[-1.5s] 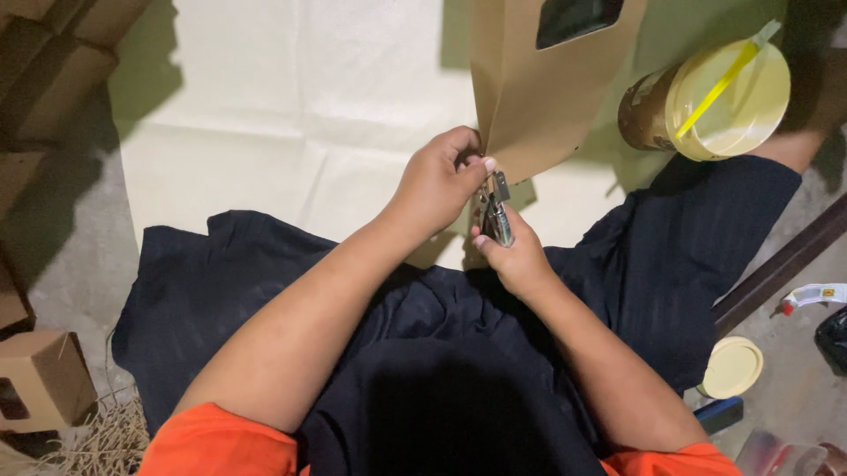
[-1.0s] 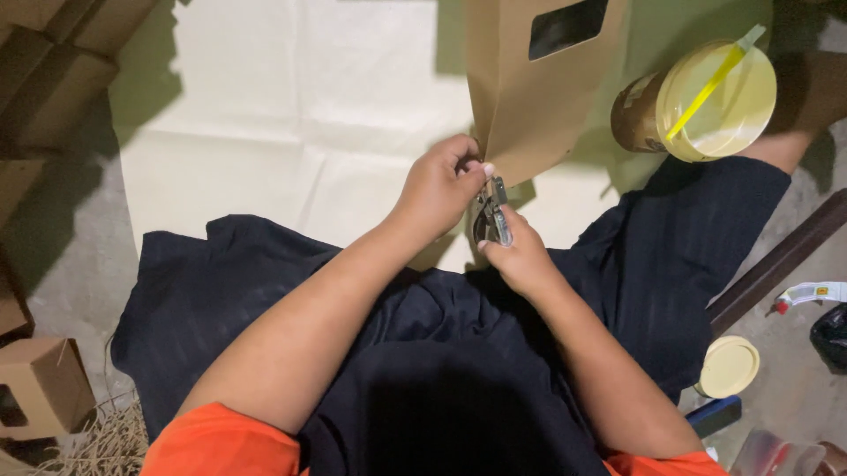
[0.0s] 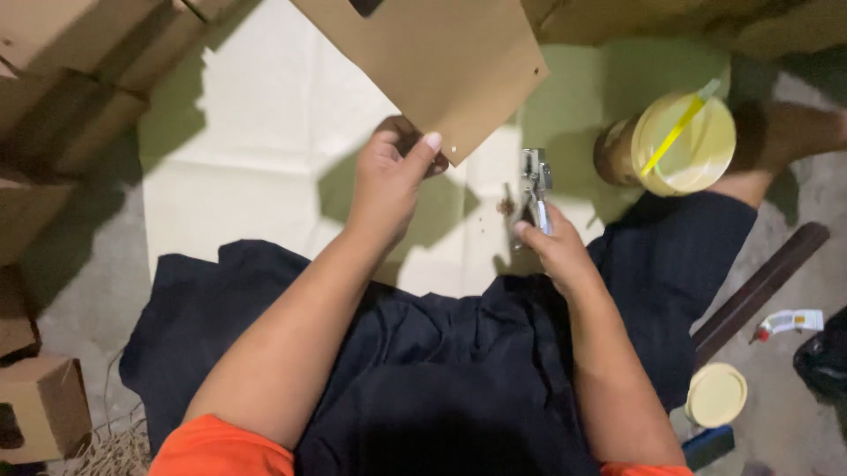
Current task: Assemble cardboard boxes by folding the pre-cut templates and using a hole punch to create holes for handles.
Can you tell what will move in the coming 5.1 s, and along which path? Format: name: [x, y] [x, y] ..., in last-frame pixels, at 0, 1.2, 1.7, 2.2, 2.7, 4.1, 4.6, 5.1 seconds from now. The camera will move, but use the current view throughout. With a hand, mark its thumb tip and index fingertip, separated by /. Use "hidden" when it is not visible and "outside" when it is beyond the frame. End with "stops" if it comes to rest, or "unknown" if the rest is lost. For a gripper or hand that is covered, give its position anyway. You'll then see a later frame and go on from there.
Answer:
brown cardboard box with window: [430, 59] outside [507, 205] [317, 37] outside outside stops
metal hole punch pliers: [535, 193] [564, 185] stops
left hand: [433, 137]/[427, 134] [48, 232]/[26, 209] [391, 218]/[403, 192] [309, 140]/[316, 123] [213, 118]/[152, 103] [367, 197]/[346, 158] [383, 270]/[391, 245] [395, 276]/[399, 263]
right hand: [511, 222]/[525, 202] [579, 278]/[590, 248] [674, 220]/[733, 129] [428, 124]/[444, 85] outside [468, 238]/[459, 221] [486, 218]/[482, 195] [500, 227]/[499, 205]

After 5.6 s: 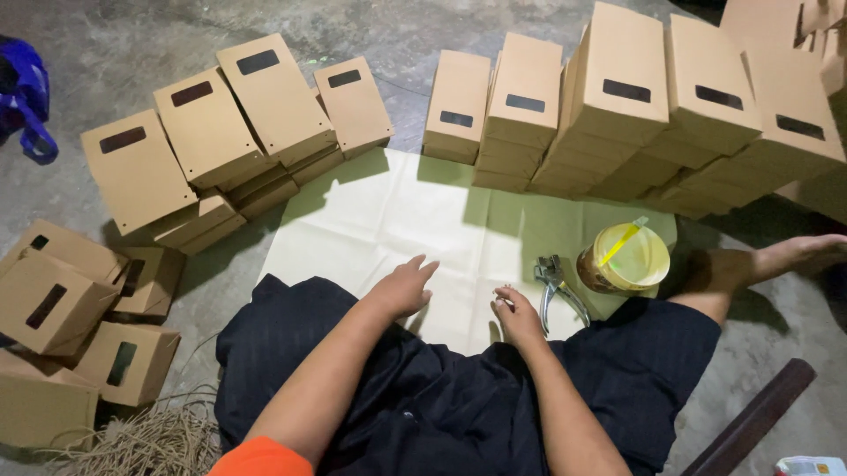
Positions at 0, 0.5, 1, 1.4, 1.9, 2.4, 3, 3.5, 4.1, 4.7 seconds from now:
brown cardboard box with window: [458, 98] [458, 98] [458, 98] [458, 98] [458, 98] [441, 84] [443, 249] [481, 316] [478, 331] [485, 341]
left hand: [428, 291]/[435, 263] [446, 295]/[444, 265] [432, 274]/[427, 241] [416, 255]/[406, 229] [417, 234]/[399, 209] [416, 231]/[394, 210] [385, 224]/[399, 211] [443, 298]/[434, 265] [437, 309]/[428, 282] [461, 328]/[459, 313]
right hand: [499, 302]/[496, 290] [498, 304]/[494, 291] [503, 302]/[501, 290] [505, 266]/[500, 252] [425, 144]/[417, 111] [423, 133]/[420, 109] [487, 317]/[500, 290] [530, 318]/[541, 312] [531, 323]/[532, 327] [526, 329]/[530, 310]

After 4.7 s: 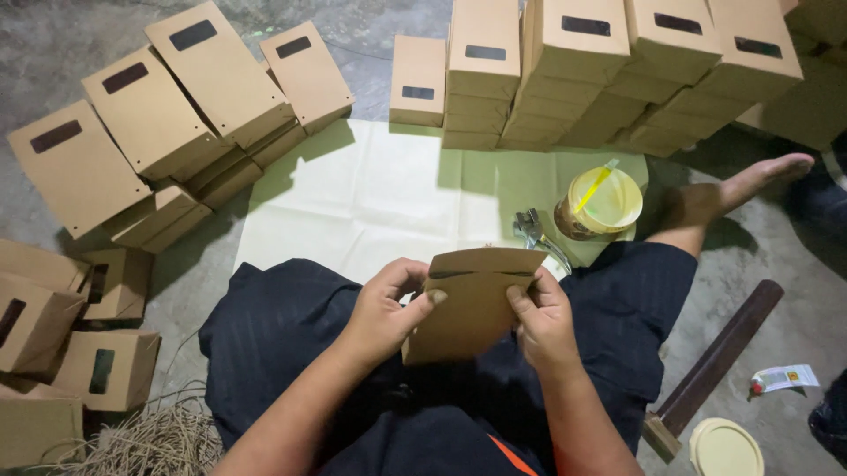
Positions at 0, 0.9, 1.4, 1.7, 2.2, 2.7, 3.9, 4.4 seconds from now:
brown cardboard box with window: [470, 304] [462, 293] [408, 253] [398, 258] [447, 282] [477, 292] [441, 282] [443, 296]
left hand: [443, 293]/[439, 278] [428, 269]/[433, 262] [353, 219]/[364, 224] [347, 217]/[355, 230] [408, 248]/[415, 249] [438, 292]/[450, 290] [452, 304]/[462, 271] [460, 312]/[467, 286]
right hand: [509, 286]/[510, 267] [502, 263]/[510, 264] [469, 326]/[485, 233] [442, 315]/[451, 250] [474, 263]/[477, 228] [525, 240]/[525, 242] [495, 288]/[497, 257] [505, 285]/[506, 275]

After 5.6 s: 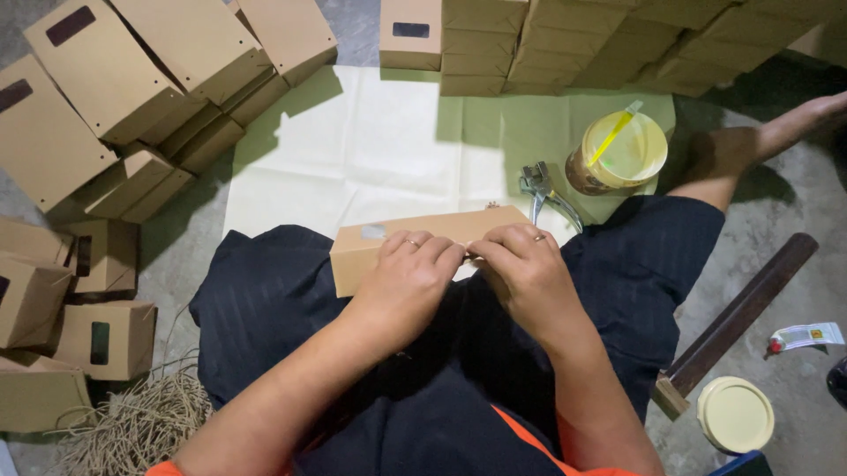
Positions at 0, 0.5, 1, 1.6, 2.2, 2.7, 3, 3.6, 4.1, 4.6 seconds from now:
brown cardboard box with window: [430, 241] [434, 250] [456, 241] [448, 235] [429, 279] [426, 280] [422, 280] [421, 278] [429, 276] [430, 278]
left hand: [444, 263]/[454, 261] [456, 268]/[457, 260] [432, 237]/[438, 229] [383, 237]/[336, 206] [406, 272]/[399, 269] [400, 268]/[402, 245] [394, 262]/[398, 246] [405, 255]/[406, 249] stops
right hand: [474, 258]/[473, 250] [470, 258]/[474, 256] [509, 237]/[560, 202] [478, 270]/[494, 247] [449, 287]/[452, 274] [426, 270]/[426, 251] [428, 266]/[427, 250] [424, 256]/[427, 250] [439, 258]/[441, 253] [432, 259]/[433, 254]

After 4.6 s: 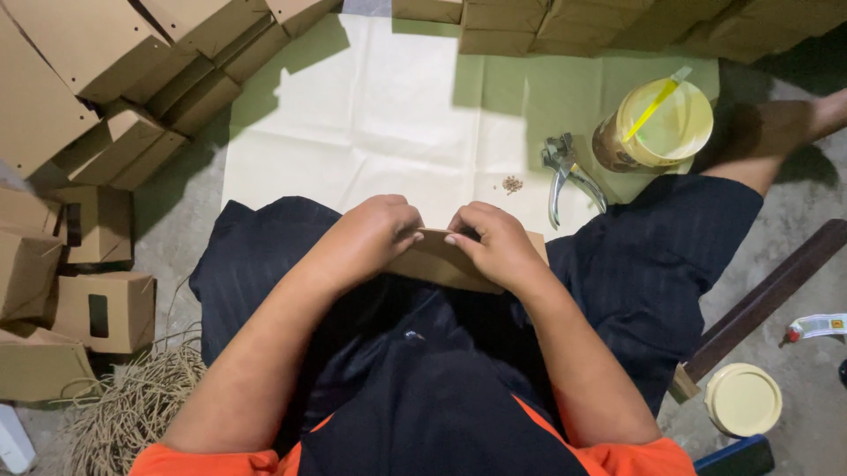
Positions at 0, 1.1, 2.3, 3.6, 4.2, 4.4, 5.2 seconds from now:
brown cardboard box with window: [447, 260] [502, 222] [451, 287] [444, 308] [442, 310] [444, 313] [421, 200]
left hand: [415, 236]/[416, 231] [443, 202]/[438, 190] [449, 241]/[447, 248] [424, 243]/[451, 231] [431, 258]/[447, 216] [437, 264]/[446, 251] [398, 216]/[418, 209]
right hand: [450, 240]/[451, 235] [553, 183]/[548, 177] [497, 249]/[486, 234] [479, 254]/[470, 234] [484, 250]/[476, 247] [490, 252]/[483, 254] [524, 212]/[538, 155]

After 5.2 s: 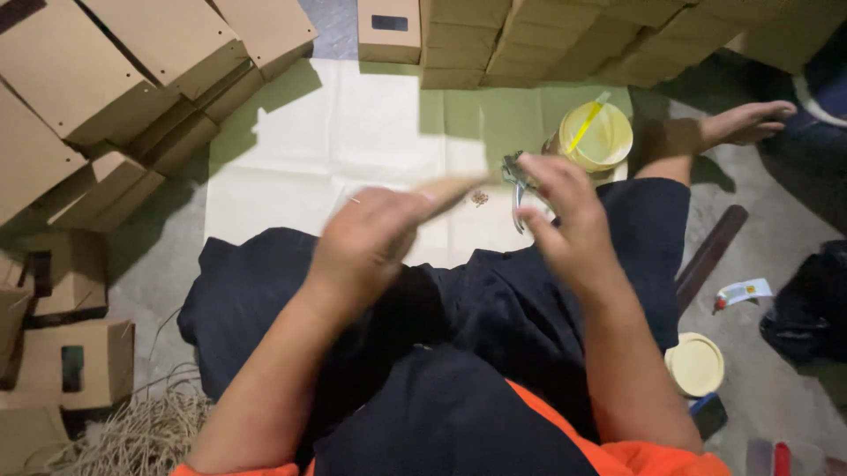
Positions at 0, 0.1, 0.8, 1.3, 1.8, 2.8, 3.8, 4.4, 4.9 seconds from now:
brown cardboard box with window: [437, 201] [385, 180] [286, 146] [290, 152] [276, 151] [467, 151] [277, 55] [446, 30] [450, 20]
left hand: [417, 216]/[436, 208] [362, 187]/[367, 171] [258, 159]/[253, 143] [267, 157]/[263, 140] [247, 160]/[234, 147] [427, 176]/[429, 158] [303, 126]/[313, 116] [377, 177]/[331, 111] [493, 117]/[482, 120]
right hand: [516, 206]/[522, 159] [507, 189]/[500, 164] [463, 250]/[479, 236] [547, 270]/[559, 251] [511, 124]/[520, 126] [396, 232]/[399, 224] [401, 140]/[397, 150] [514, 126]/[511, 133] [490, 128]/[485, 144]

